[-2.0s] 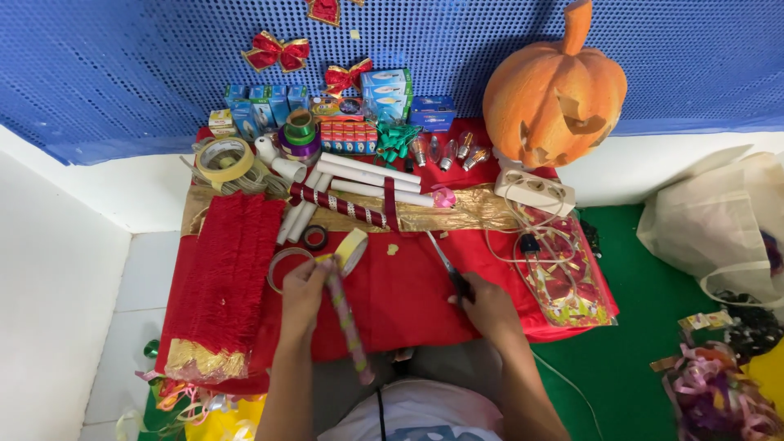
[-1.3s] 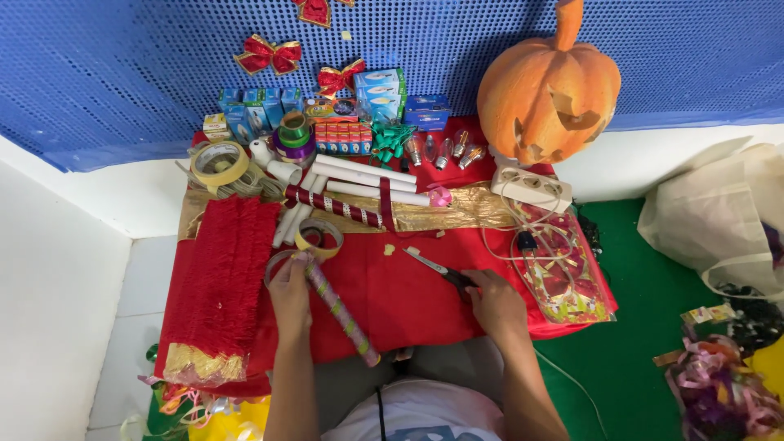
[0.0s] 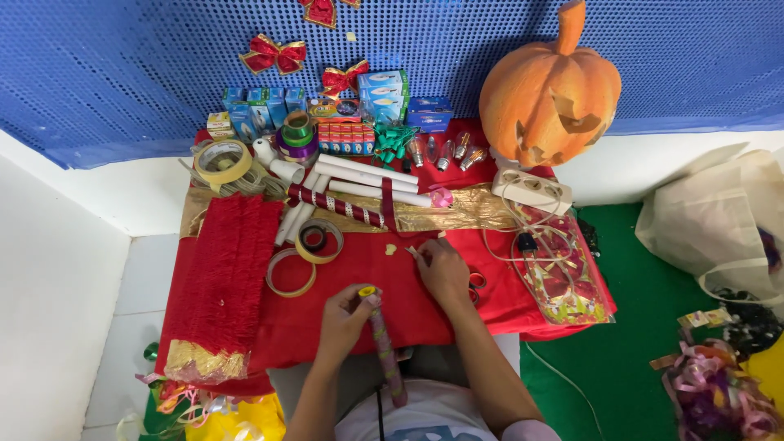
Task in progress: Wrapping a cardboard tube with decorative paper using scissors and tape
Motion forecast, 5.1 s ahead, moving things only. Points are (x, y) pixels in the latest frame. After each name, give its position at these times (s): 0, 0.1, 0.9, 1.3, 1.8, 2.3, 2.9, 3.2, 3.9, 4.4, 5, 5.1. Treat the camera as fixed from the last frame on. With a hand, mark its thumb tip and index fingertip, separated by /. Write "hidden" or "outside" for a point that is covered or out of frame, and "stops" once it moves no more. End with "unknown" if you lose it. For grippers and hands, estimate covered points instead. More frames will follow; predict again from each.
small piece of tape: (413, 251) (413, 251) (399, 268) (392, 283) (392, 288) (398, 291) (406, 294) (401, 316) stops
left hand: (375, 299)/(381, 293) (374, 298)/(380, 294) (378, 295)/(382, 285) (388, 296)/(393, 287) (388, 300)/(392, 289) (389, 304)/(393, 293) (390, 308)/(395, 299) stops
right hand: (418, 256)/(422, 256) (419, 256)/(422, 258) (405, 271)/(400, 267) (400, 282)/(395, 279) (396, 287)/(395, 284) (399, 290)/(404, 285) (408, 293)/(411, 293) (404, 317)/(406, 315) (410, 311)/(411, 309) (408, 313)/(410, 312) (401, 308)/(402, 309) (400, 307)/(402, 308)

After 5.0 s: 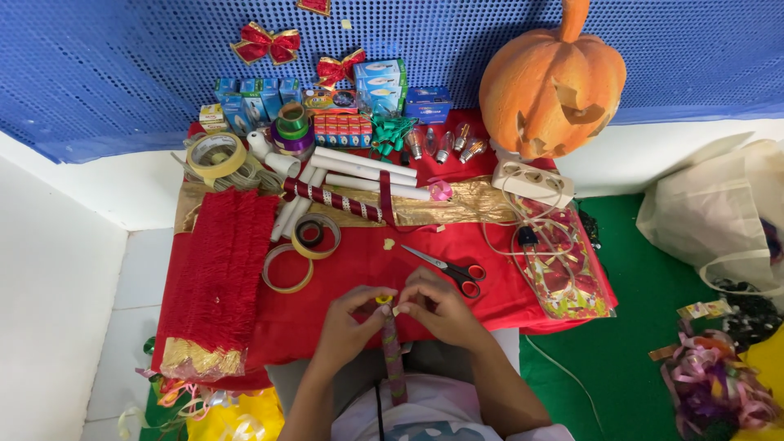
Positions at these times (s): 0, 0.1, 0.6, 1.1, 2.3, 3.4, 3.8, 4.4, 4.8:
left hand: (387, 308)/(397, 294) (387, 308)/(396, 293) (390, 308)/(398, 295) (391, 308)/(398, 294) (401, 318)/(411, 303) (403, 326)/(414, 302) (396, 325)/(408, 301) (408, 327)/(420, 304) (403, 327)/(415, 301)

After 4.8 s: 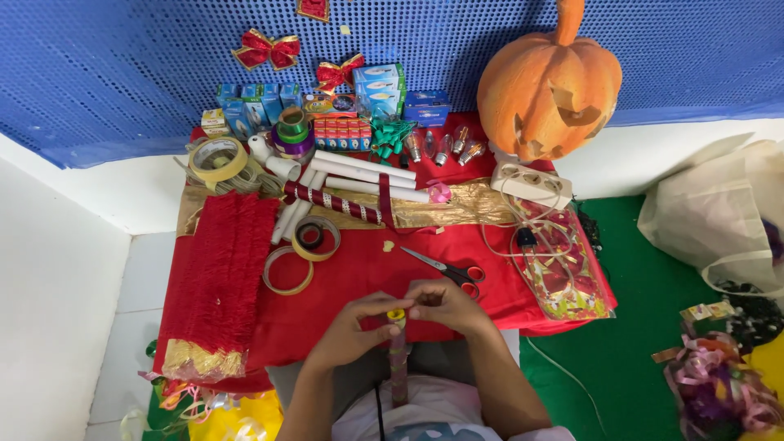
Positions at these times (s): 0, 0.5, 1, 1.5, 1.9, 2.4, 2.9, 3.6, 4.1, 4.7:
pink and green wrapped tube: (398, 356) (396, 355) (397, 353) (380, 322) (373, 307) (407, 276) (431, 263) (422, 262) (373, 293) (359, 232)
left hand: (401, 327)/(413, 302) (396, 322)/(407, 295) (397, 318)/(409, 293) (348, 279)/(347, 258) (329, 277)/(317, 249) (391, 309)/(384, 273) (399, 312)/(405, 334) (407, 325)/(416, 320) (373, 308)/(378, 309) (343, 283)/(340, 263)
right hand: (409, 313)/(405, 309) (405, 313)/(398, 304) (400, 312)/(397, 302) (383, 340)/(381, 303) (383, 332)/(383, 308) (412, 300)/(395, 279) (434, 282)/(416, 265) (425, 280)/(413, 259) (392, 319)/(383, 284) (387, 253)/(382, 232)

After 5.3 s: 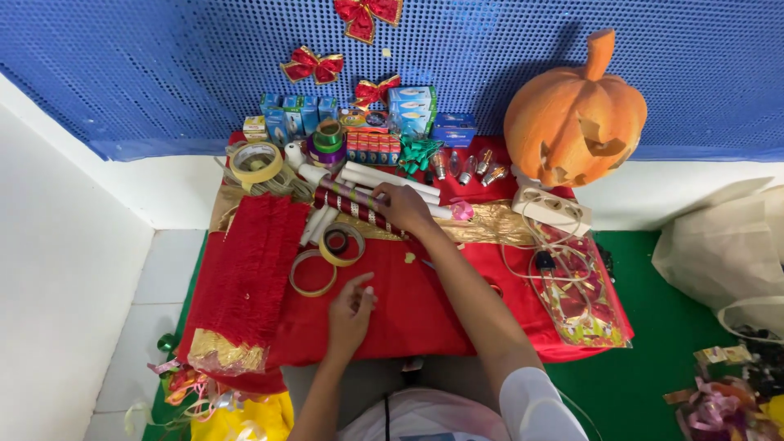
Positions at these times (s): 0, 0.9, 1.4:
right hand: (374, 208)/(372, 198) (394, 203)/(387, 195) (409, 198)/(410, 175)

